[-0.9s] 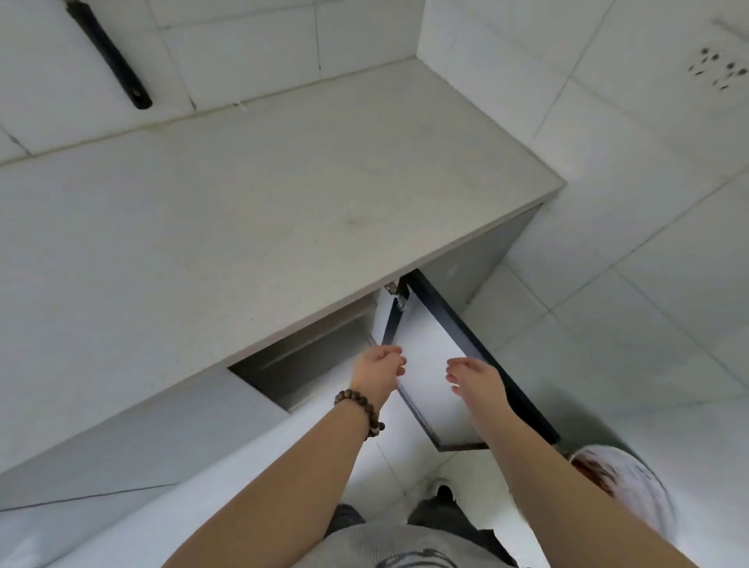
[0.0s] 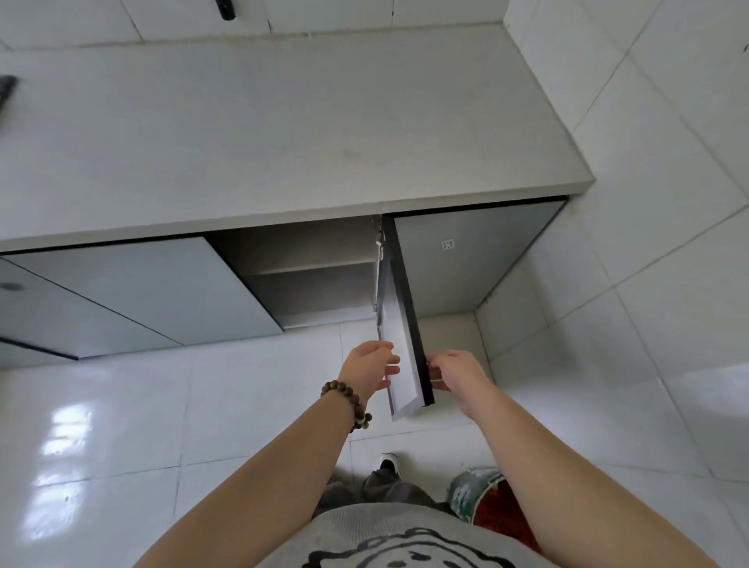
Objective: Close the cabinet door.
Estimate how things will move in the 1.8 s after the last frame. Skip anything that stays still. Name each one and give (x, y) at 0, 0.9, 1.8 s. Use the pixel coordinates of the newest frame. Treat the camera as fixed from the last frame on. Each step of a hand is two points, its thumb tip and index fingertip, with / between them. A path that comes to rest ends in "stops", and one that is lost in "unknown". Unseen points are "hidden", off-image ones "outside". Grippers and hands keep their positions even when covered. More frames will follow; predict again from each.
grey cabinet door with black trim: (401, 319) (316, 287) (276, 242)
left hand: (386, 353)/(394, 348) (249, 369)/(268, 359) (184, 275)/(202, 274)
right hand: (433, 366)/(421, 366) (282, 329)/(275, 337) (233, 259)/(236, 260)

